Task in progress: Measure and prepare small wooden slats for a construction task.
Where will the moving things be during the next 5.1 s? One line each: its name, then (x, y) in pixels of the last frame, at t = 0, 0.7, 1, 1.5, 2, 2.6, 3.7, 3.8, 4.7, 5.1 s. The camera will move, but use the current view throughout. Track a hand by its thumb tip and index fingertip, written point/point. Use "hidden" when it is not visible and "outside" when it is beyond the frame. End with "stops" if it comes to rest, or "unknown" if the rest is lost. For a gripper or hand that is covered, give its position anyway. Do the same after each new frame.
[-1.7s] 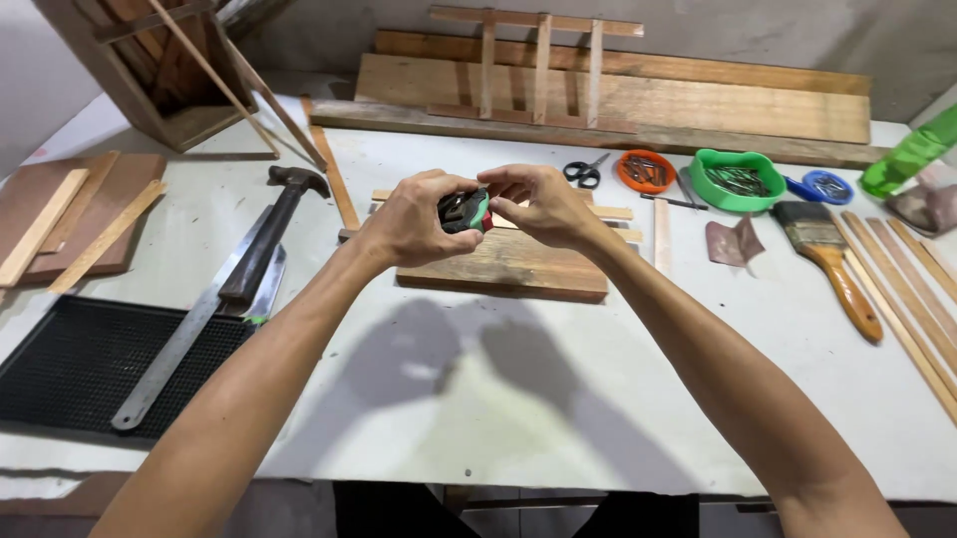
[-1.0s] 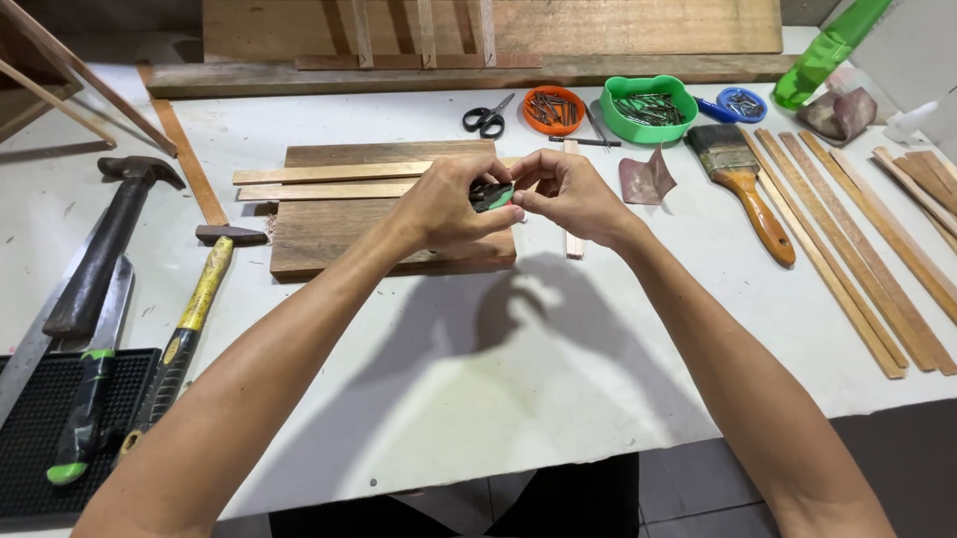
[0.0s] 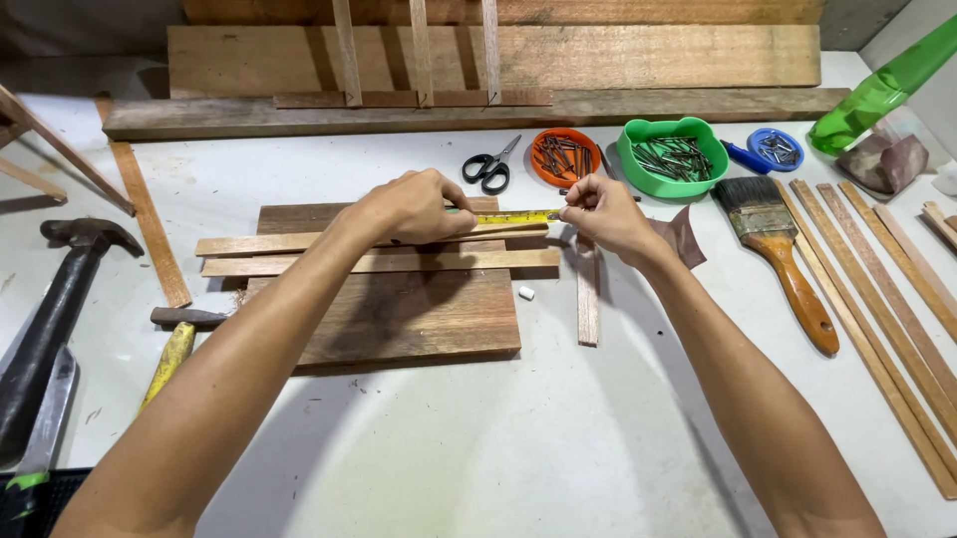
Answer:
black and green tape measure: (438, 218) (407, 238) (405, 246) (398, 243) (384, 227) (376, 229) (391, 253) (392, 253) (410, 292) (644, 348)
small white chalk piece: (526, 293) (526, 293) (530, 293) (500, 246) (467, 237) (467, 235) (461, 277) stops
left hand: (467, 228)/(465, 218) (437, 236)/(431, 227) (436, 234)/(430, 225) (437, 235)/(430, 229) (435, 218)/(413, 225) (433, 219)/(410, 225) (432, 238)/(433, 231) (432, 238)/(433, 230) (450, 263)/(451, 214) (641, 327)/(610, 286)
right hand: (561, 212)/(568, 204) (547, 224)/(555, 220) (540, 274)/(544, 273) (503, 255)/(512, 248) (476, 240)/(478, 237) (476, 236)/(478, 237) (506, 244)/(509, 234) (529, 230)/(533, 200) (458, 286)/(443, 238) (614, 349)/(617, 287)

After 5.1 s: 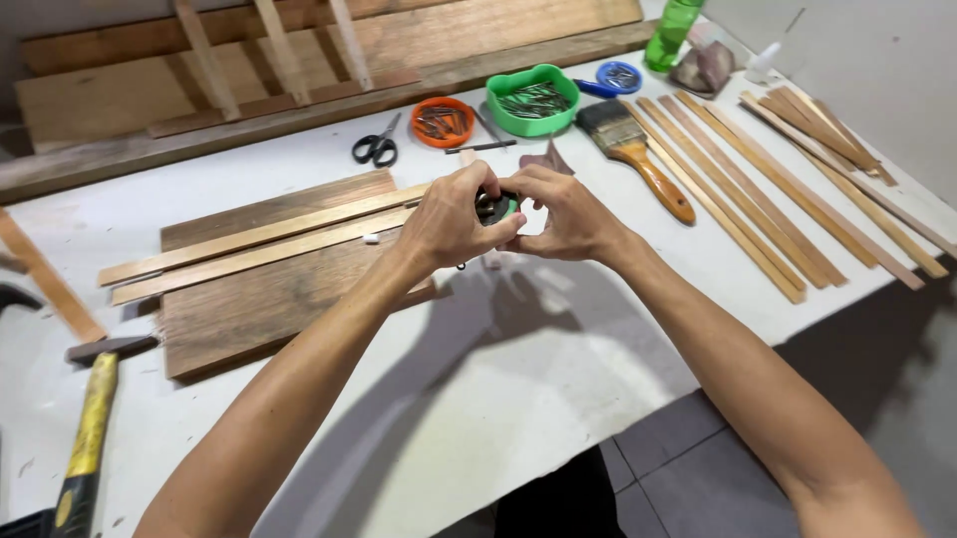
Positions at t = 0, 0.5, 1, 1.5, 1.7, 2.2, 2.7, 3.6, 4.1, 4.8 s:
black and green tape measure: (496, 208) (602, 244) (598, 244) stops
steel ruler: outside outside outside outside outside outside outside outside outside (92, 383)
left hand: (519, 219)/(488, 195) (625, 263)/(611, 229) (609, 260)/(607, 229) (506, 232)/(495, 177) (439, 247)/(422, 215) (261, 332)/(233, 319) outside outside outside outside
right hand: (504, 245)/(491, 191) (621, 269)/(620, 222) (611, 269)/(621, 221) (543, 238)/(532, 190) (480, 251)/(462, 208) (298, 319)/(261, 294) (28, 473)/outside outside outside outside

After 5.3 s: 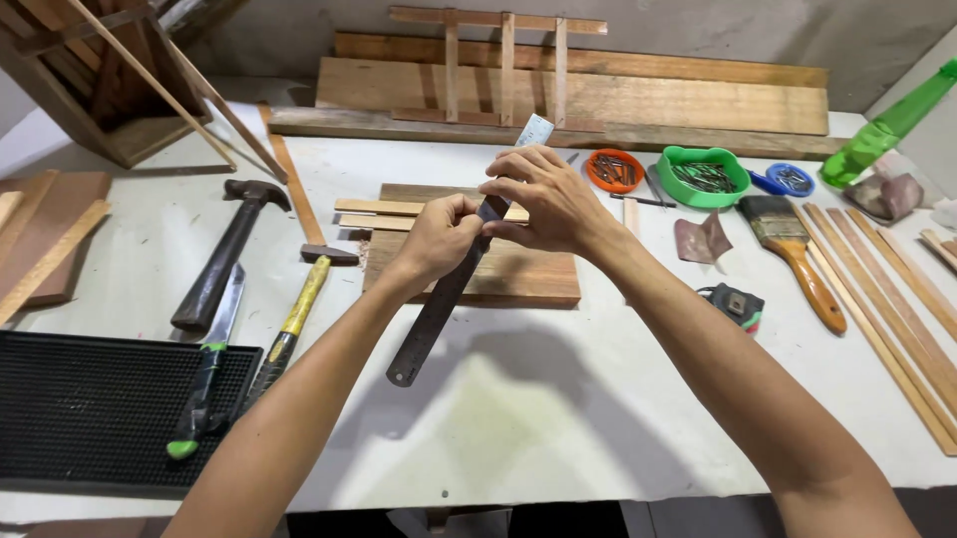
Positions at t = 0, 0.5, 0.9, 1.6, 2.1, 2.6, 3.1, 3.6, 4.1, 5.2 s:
small white chalk piece: (543, 239) (543, 239) (542, 237) (539, 234) (555, 213) (549, 220) (551, 220) (554, 229) (559, 205) (545, 212)
steel ruler: (474, 248) (525, 274) (530, 290) (530, 301) (533, 319) (542, 325) (546, 327) (545, 328) (532, 308) (540, 311)
left hand: (481, 217)/(484, 227) (530, 247)/(529, 201) (537, 256)/(528, 200) (528, 246)/(503, 184) (534, 252)/(514, 187) (546, 242)/(530, 202) (547, 244)/(530, 202) (547, 244)/(529, 202) (534, 221)/(520, 183) (541, 218)/(527, 190)
right hand: (482, 235)/(486, 191) (552, 246)/(547, 206) (548, 248)/(543, 217) (551, 239)/(552, 227) (561, 211)/(555, 202) (558, 214)/(555, 209) (558, 214)/(558, 211) (562, 220)/(561, 219) (566, 200)/(565, 196) (554, 205)/(549, 200)

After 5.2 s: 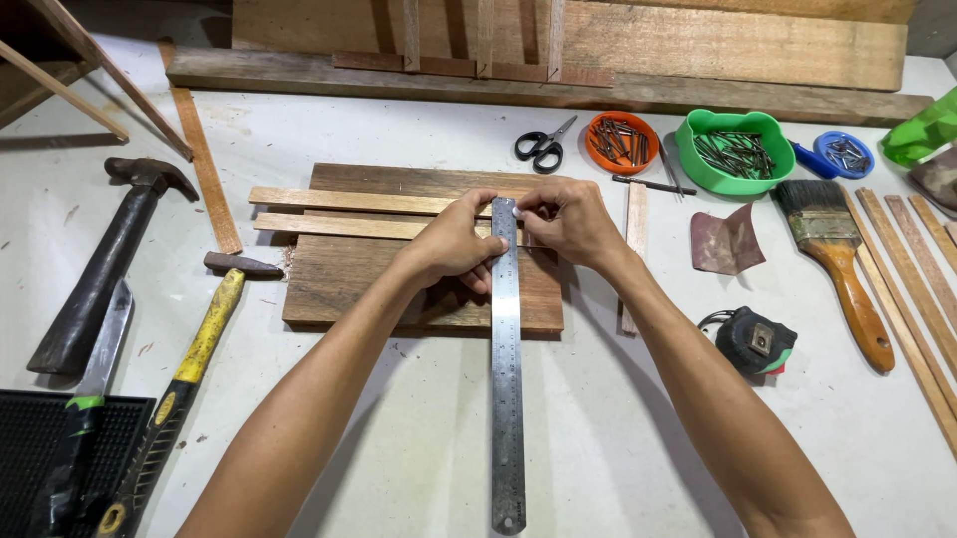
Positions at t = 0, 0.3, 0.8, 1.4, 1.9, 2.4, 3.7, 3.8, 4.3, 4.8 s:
small white chalk piece: (519, 214) (528, 205) (527, 254) (535, 257) stops
steel ruler: (505, 347) (506, 346) (501, 345) (436, 329) (197, 357) (3, 358) (10, 356) outside (12, 362) (12, 362)
left hand: (505, 240)/(491, 194) (507, 244)/(489, 193) (501, 247)/(483, 190) (431, 229)/(425, 207) (191, 250)/(211, 233) (4, 248)/(26, 234) (5, 263)/(14, 257) outside (109, 277)/(104, 255) (443, 295)/(438, 274)
right hand: (526, 215)/(520, 206) (535, 207)/(534, 201) (537, 265)/(530, 250) (461, 330)/(443, 222) (219, 350)/(211, 224) (23, 348)/(40, 221) (26, 299)/(17, 232) (26, 290)/(4, 228) (175, 300)/(175, 246) (477, 290)/(478, 255)

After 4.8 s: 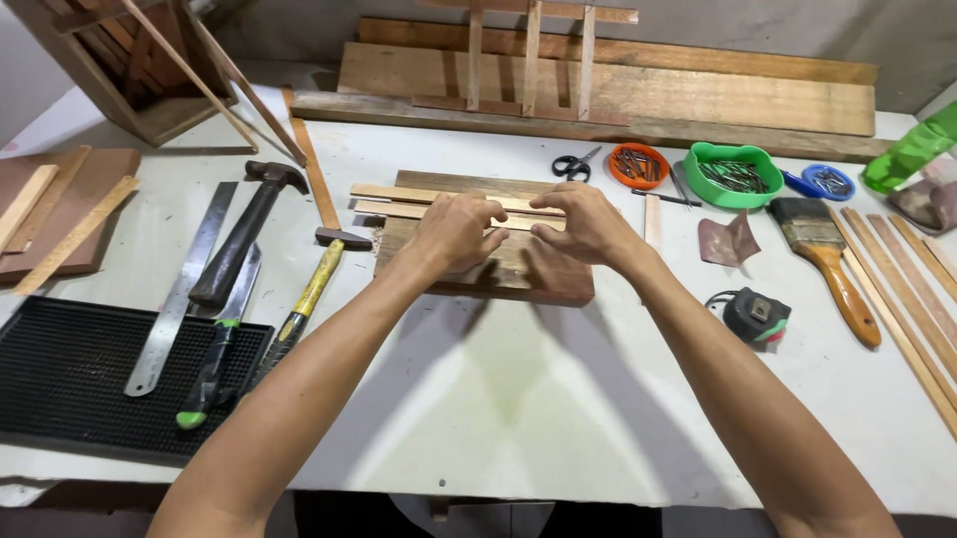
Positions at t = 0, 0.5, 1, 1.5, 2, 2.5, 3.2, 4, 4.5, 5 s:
small white chalk piece: (570, 237) (566, 235) (595, 246) (613, 266) stops
long thin wooden slat: (481, 202) (481, 202) (481, 202) (481, 202) (484, 200) (481, 199) (490, 202) (491, 196) (491, 185) (500, 179)
long thin wooden slat: (486, 218) (486, 218) (486, 218) (486, 218) (488, 217) (477, 219) (485, 220) (489, 206) (490, 195) (497, 191)
left hand: (508, 234)/(502, 222) (567, 243)/(552, 234) (596, 247)/(588, 245) (608, 262)/(593, 260) (527, 211)/(524, 199) (517, 205)/(514, 194) (519, 235)/(514, 221) (516, 210)/(516, 204) (520, 198)/(517, 192) (524, 205)/(517, 184)
right hand: (534, 230)/(533, 207) (587, 233)/(583, 228) (611, 243)/(609, 241) (631, 249)/(624, 250) (574, 215)/(573, 207) (579, 208)/(575, 199) (582, 225)/(583, 221) (576, 214)/(573, 206) (575, 208)/(575, 200) (566, 209)/(576, 197)

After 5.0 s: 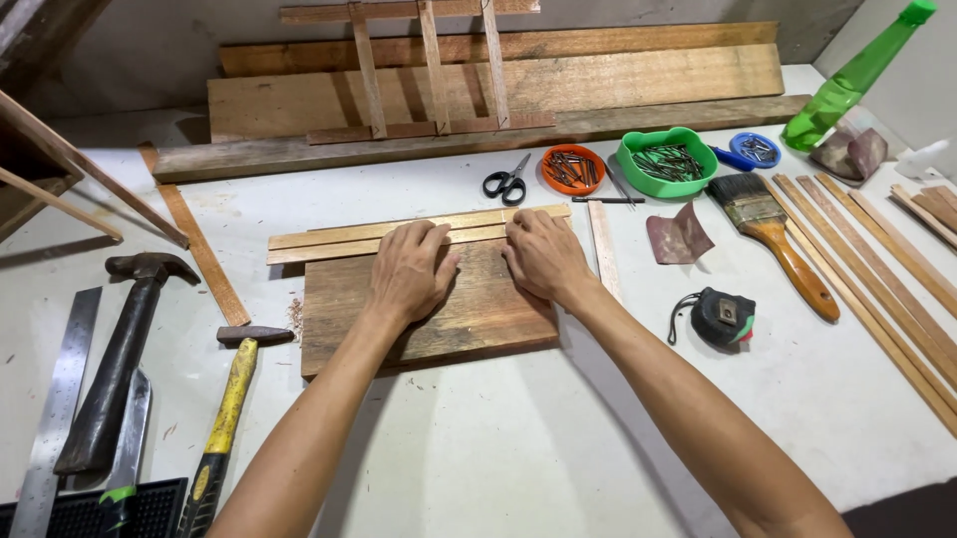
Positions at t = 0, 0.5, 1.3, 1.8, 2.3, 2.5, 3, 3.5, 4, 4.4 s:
short pale wooden slat: (604, 254) (604, 254) (608, 265) (613, 248) (588, 241) (534, 286) (457, 305) (559, 316) (592, 263) (592, 264)
left hand: (457, 255)/(444, 231) (528, 261)/(519, 260) (617, 278)/(594, 273) (613, 252)/(608, 261) (594, 262)/(580, 263) (555, 288)/(537, 257) (455, 314)/(467, 266) (566, 327)/(564, 277) (602, 267)/(583, 260) (602, 270)/(587, 256)
right hand: (505, 249)/(512, 231) (606, 263)/(604, 233) (629, 289)/(620, 249) (643, 286)/(632, 236) (608, 285)/(598, 239) (568, 298)/(551, 256) (489, 314)/(464, 279) (589, 312)/(573, 289) (630, 271)/(606, 234) (629, 275)/(599, 248)

